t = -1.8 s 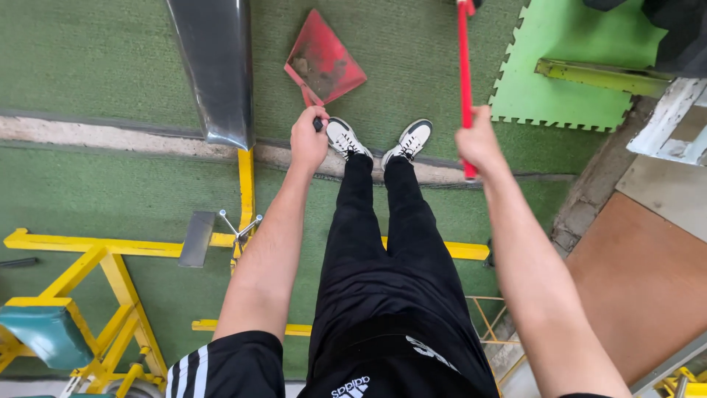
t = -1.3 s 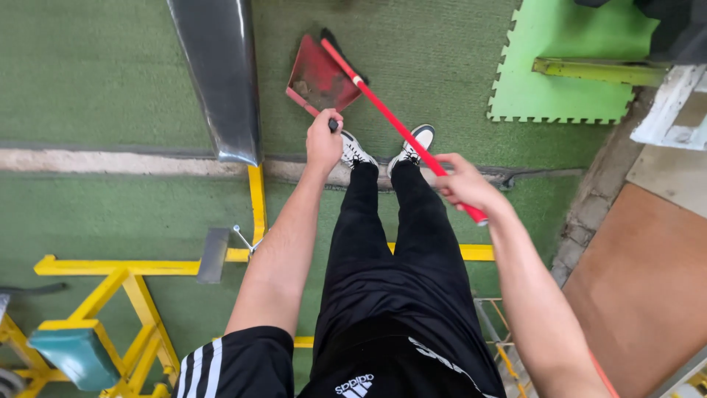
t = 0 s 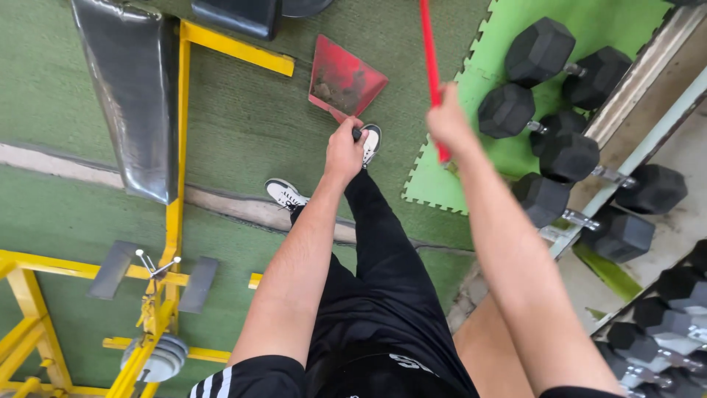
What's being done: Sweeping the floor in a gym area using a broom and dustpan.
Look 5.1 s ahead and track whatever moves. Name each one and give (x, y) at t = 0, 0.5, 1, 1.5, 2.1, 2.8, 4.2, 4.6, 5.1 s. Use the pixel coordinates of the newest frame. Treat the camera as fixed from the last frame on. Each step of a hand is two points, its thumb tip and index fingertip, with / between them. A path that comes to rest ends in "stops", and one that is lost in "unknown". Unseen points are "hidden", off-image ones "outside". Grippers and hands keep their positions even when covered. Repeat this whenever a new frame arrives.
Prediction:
red broom with black bristles: (432, 66) (449, 111) (420, 128) (482, 89) (369, 163) (114, 332) outside outside outside
red long-handled dustpan: (344, 82) (362, 73) (384, 66) (359, 82) (323, 103) (138, 259) outside outside outside
left hand: (366, 132)/(360, 126) (379, 116)/(375, 111) (403, 129)/(399, 116) (367, 144)/(361, 137) (350, 152)/(344, 148) (160, 289)/(159, 286) outside outside outside
right hand: (437, 112)/(439, 91) (473, 200)/(475, 171) (423, 208)/(426, 184) (479, 140)/(485, 110) (406, 236)/(405, 207) (148, 370)/(166, 340) outside outside outside

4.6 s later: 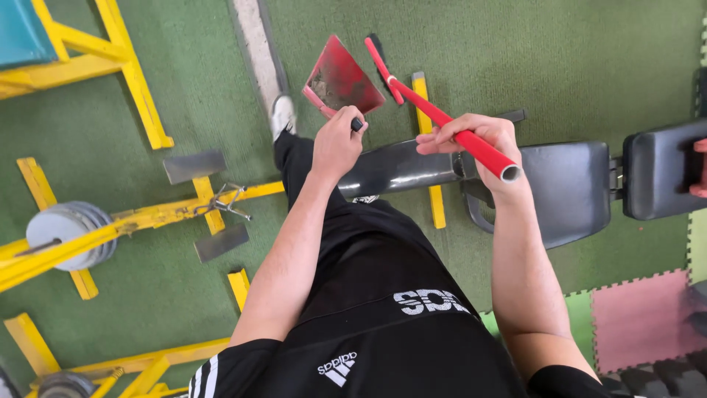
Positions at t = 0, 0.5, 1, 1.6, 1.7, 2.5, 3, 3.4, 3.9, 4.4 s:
red broom with black bristles: (433, 113) outside outside outside outside outside outside outside outside outside
red long-handled dustpan: (340, 82) outside outside outside outside outside outside outside outside outside
left hand: (365, 125)/(357, 122) outside outside outside outside outside outside outside outside outside
right hand: (461, 133)/(440, 140) outside outside outside outside outside outside outside outside outside

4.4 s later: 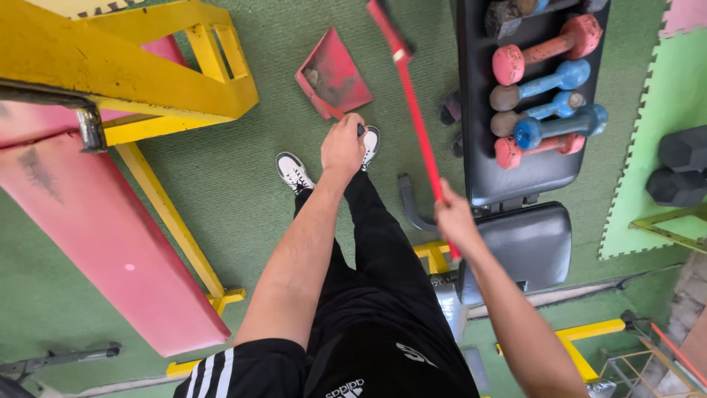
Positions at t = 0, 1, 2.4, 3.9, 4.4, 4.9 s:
red broom with black bristles: (418, 122) (361, 73) (344, 134) (353, 185) (396, 153) (380, 181)
red long-handled dustpan: (333, 76) (277, 103) (260, 121) (329, 102) (316, 101) (307, 99)
left hand: (363, 133)/(360, 127) (297, 143)/(291, 143) (286, 153)/(282, 153) (326, 158)/(327, 149) (314, 151)/(310, 143) (300, 146)/(297, 140)
right hand: (439, 204)/(440, 177) (376, 104)/(374, 71) (406, 189)/(396, 162) (356, 253)/(364, 224) (380, 202)/(386, 182) (379, 252)/(388, 225)

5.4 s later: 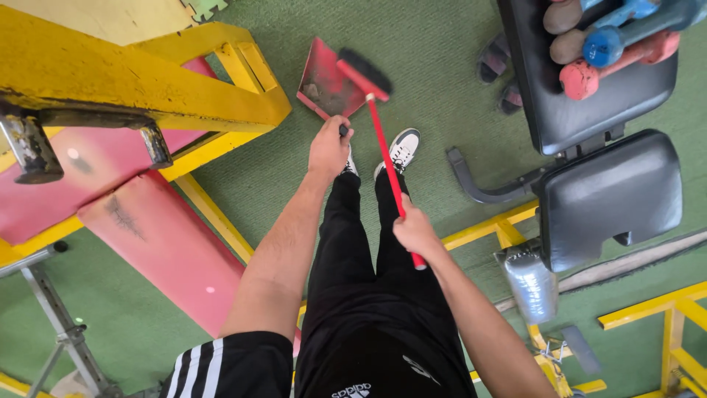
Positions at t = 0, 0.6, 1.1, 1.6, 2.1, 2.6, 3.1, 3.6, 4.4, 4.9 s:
red broom with black bristles: (386, 153) (443, 95) outside outside outside outside outside outside outside outside
red long-handled dustpan: (331, 83) (325, 48) outside outside outside outside outside outside outside outside
left hand: (350, 132)/(345, 125) (358, 102)/(354, 99) outside outside outside outside outside outside outside outside
right hand: (403, 220)/(409, 190) (492, 186)/(487, 148) (421, 72)/(416, 36) outside outside outside outside outside outside outside

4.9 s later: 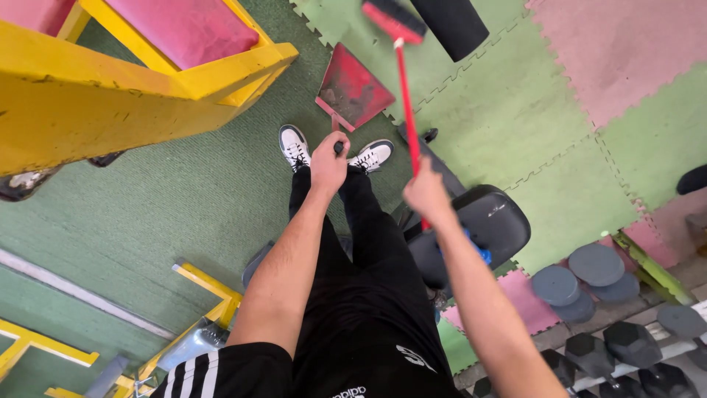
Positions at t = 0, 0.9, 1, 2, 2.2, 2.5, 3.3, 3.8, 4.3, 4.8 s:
red broom with black bristles: (409, 108) (502, 149) (546, 135) outside outside outside outside (700, 15) (637, 66) (498, 78)
red long-handled dustpan: (352, 90) (490, 84) (550, 49) outside outside outside outside outside (501, 83) (430, 107)
left hand: (348, 144)/(344, 141) (457, 153)/(458, 146) (493, 135)/(495, 128) outside outside outside outside (627, 8)/outside (538, 117)/(533, 115) (475, 128)/(467, 124)
right hand: (416, 177)/(423, 157) (487, 228)/(495, 206) (517, 215)/(527, 192) outside outside outside outside outside outside/(683, 74) (594, 117)/(555, 88)

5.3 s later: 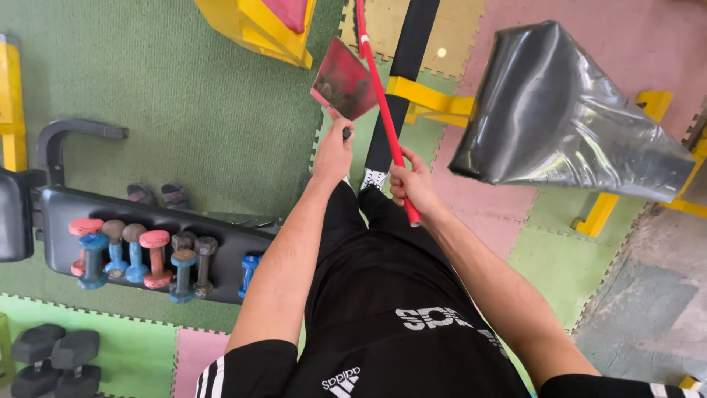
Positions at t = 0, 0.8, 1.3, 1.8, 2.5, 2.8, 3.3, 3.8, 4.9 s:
red broom with black bristles: (384, 108) outside outside outside outside outside outside outside outside
red long-handled dustpan: (344, 82) outside outside outside outside outside outside outside outside
left hand: (350, 136)/(349, 127) outside outside outside outside outside outside outside outside
right hand: (391, 171)/(395, 148) (379, 40)/(392, 33) outside outside outside outside outside outside outside

